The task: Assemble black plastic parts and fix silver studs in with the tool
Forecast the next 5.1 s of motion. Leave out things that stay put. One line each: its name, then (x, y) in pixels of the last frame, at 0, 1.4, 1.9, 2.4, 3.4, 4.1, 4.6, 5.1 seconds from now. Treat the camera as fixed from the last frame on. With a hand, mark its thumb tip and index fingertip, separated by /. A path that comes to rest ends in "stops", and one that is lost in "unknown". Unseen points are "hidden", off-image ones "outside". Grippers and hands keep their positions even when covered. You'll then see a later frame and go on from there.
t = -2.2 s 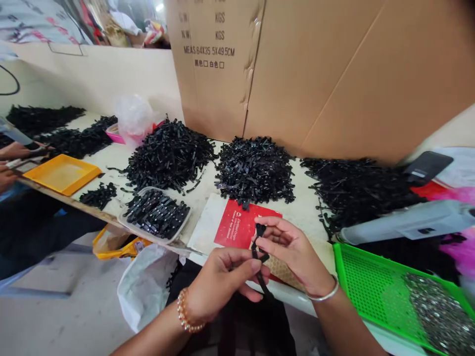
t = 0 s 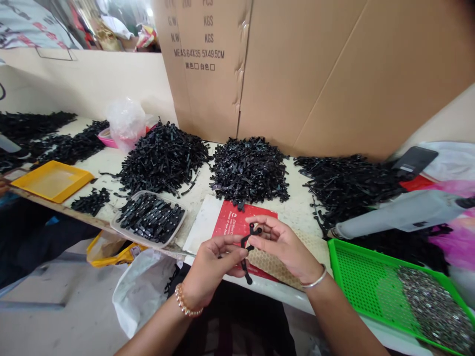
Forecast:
black plastic hinged assembly: (247, 250) (223, 236) (225, 236) (226, 237) (259, 253) (280, 255) (293, 257) (310, 260)
black plastic link piece: hidden hidden hidden (202, 166) (265, 259) hidden hidden hidden
grey corded electric screwdriver: (401, 214) (401, 214) (401, 214) (401, 214) (401, 214) (456, 241) outside outside
left hand: (250, 251)/(243, 241) (222, 229)/(229, 237) unknown
right hand: (250, 239)/(247, 222) (198, 146)/(205, 146) (194, 153)/(206, 155) (196, 162)/(208, 153) (274, 273)/(275, 249) unknown

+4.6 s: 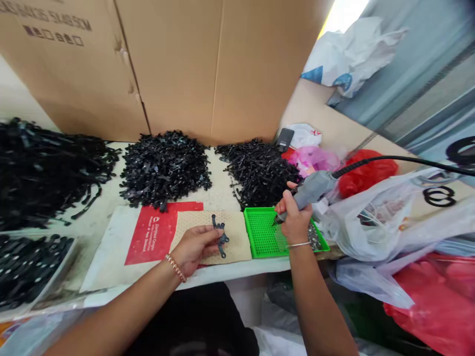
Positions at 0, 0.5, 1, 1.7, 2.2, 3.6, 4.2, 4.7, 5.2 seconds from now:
black plastic hinged assembly: (220, 236) (236, 233) stops
grey corded electric screwdriver: (309, 193) (322, 204) (321, 208) (321, 207) (324, 207) (341, 198) (281, 188) stops
left hand: (224, 232)/(223, 232) (240, 232)/(238, 231) (238, 232)/(238, 231) (241, 232)/(238, 231) (241, 232)/(238, 230) (245, 230)/(238, 230) stops
right hand: (288, 192)/(292, 185) (298, 203)/(296, 200) (294, 205)/(294, 202) (295, 205)/(295, 203) (296, 206)/(296, 203) (310, 195)/(302, 195) (263, 188)/(262, 186) stops

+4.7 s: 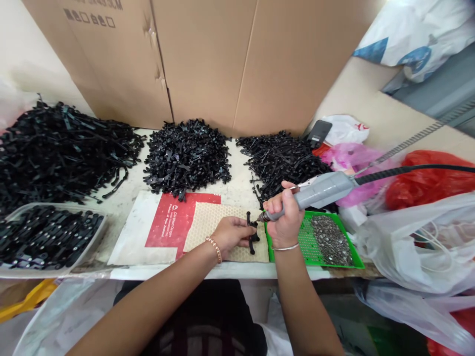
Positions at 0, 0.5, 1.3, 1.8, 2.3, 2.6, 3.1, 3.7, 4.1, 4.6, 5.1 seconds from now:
grey corded electric screwdriver: (313, 193) (315, 194) (290, 186) (367, 212) (358, 216) (354, 215) (352, 214) (354, 215) (354, 215) (347, 215) (339, 214)
right hand: (286, 189)/(284, 186) (287, 191)/(284, 187) (265, 191)/(265, 190) (330, 204)/(331, 201) (327, 208)/(328, 205) (325, 208)/(326, 205) stops

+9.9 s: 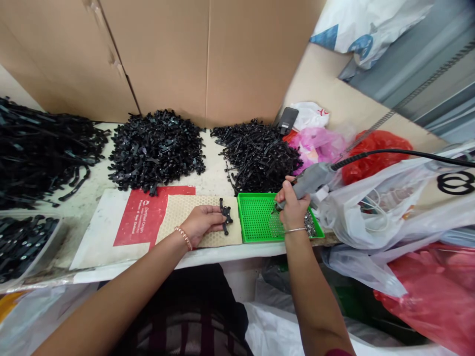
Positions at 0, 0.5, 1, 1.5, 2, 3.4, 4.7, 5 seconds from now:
grey corded electric screwdriver: (307, 184) (306, 183) (306, 184) (309, 185) (300, 184) (266, 155) stops
right hand: (285, 181)/(287, 179) (284, 182)/(286, 179) (284, 182)/(286, 179) (287, 182)/(289, 179) (268, 197)/(273, 181) (256, 228)/(250, 222) stops

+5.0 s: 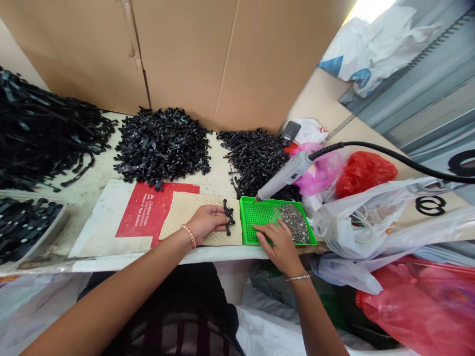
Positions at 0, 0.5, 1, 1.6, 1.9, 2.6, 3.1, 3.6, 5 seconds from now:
grey corded electric screwdriver: (284, 175) (284, 175) (284, 175) (292, 185) (290, 175) (284, 184) (284, 183) (283, 184) (276, 188)
right hand: (259, 232)/(253, 226) (258, 219)/(254, 208) (255, 220)/(251, 211) (276, 198)/(288, 180) (270, 180)/(273, 172) (267, 180)/(266, 181) (267, 181)/(266, 181) (264, 181)/(264, 183) (253, 183)/(252, 182)

